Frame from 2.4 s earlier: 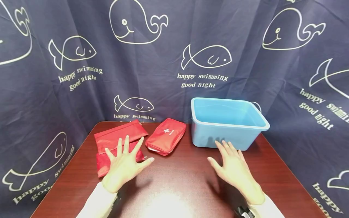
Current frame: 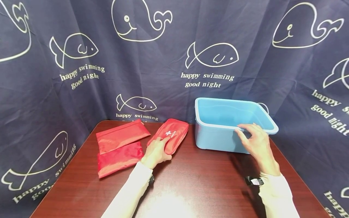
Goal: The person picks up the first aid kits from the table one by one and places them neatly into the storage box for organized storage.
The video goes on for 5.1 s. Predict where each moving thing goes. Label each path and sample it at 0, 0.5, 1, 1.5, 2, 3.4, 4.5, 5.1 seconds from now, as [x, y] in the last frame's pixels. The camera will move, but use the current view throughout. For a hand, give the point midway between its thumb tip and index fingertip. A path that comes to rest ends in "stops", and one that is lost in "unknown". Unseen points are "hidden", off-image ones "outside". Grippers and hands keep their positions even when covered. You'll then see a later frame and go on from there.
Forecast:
red first aid kit with white cross: [170, 136] [169, 135] [170, 132] [170, 129] [169, 125] [171, 113] [186, 108] [202, 108]
left hand: [173, 147] [172, 146] [172, 142] [170, 137] [166, 130] [162, 119] [175, 117] [190, 115]

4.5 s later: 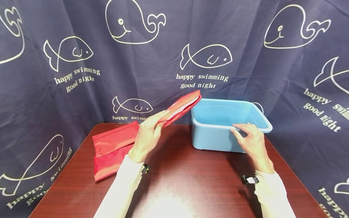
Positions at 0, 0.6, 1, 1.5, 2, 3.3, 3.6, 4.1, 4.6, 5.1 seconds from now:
red first aid kit with white cross: [181, 108] [195, 108] [202, 107] [209, 105] [218, 105] [229, 109] [228, 113] [225, 117] [225, 120] [224, 122]
left hand: [170, 117] [184, 115] [191, 114] [198, 110] [208, 107] [223, 107] [224, 109] [224, 113] [224, 116] [223, 118]

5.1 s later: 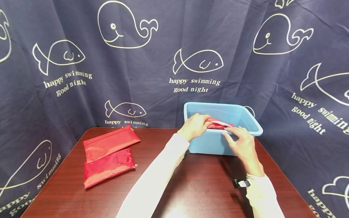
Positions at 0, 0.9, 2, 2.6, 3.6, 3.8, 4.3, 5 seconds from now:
shiny crimson zipper pouch: [109, 167] [109, 167] [109, 167] [109, 167] [109, 167] [109, 167] [109, 167] [109, 158]
left hand: [215, 121] [193, 118] [146, 137] [140, 140] [124, 147] [120, 150] [113, 158] [116, 167]

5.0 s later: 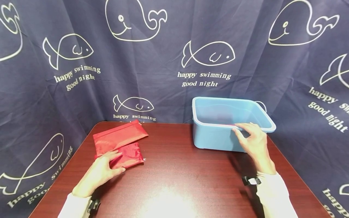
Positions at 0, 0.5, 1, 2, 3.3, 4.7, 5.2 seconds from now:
shiny crimson zipper pouch: [121, 159] [122, 160] [123, 158] [129, 143] [154, 124] [176, 110] [189, 102]
left hand: [125, 162] [125, 164] [123, 162] [127, 143] [153, 124] [171, 112] [184, 103]

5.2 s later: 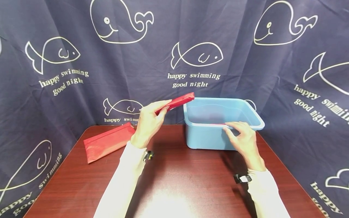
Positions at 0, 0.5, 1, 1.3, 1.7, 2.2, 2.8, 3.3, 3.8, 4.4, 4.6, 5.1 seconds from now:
shiny crimson zipper pouch: [175, 103] [191, 99] [209, 97] [216, 97] [225, 99] [226, 102] [222, 106] [217, 109] [206, 122] stops
left hand: [173, 104] [188, 100] [205, 97] [212, 96] [221, 99] [224, 101] [220, 104] [216, 107] [214, 107] [195, 103] [178, 105] [144, 117]

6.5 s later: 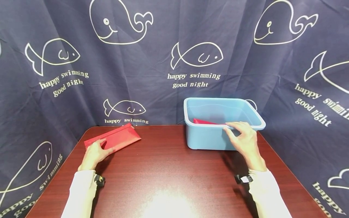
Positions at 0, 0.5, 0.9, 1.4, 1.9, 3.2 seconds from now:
flat light red pouch: [112, 141] [112, 141] [112, 141] [112, 140] [112, 140] [117, 135]
left hand: [113, 145] [116, 147] [119, 146] [118, 145] [116, 145] [113, 136]

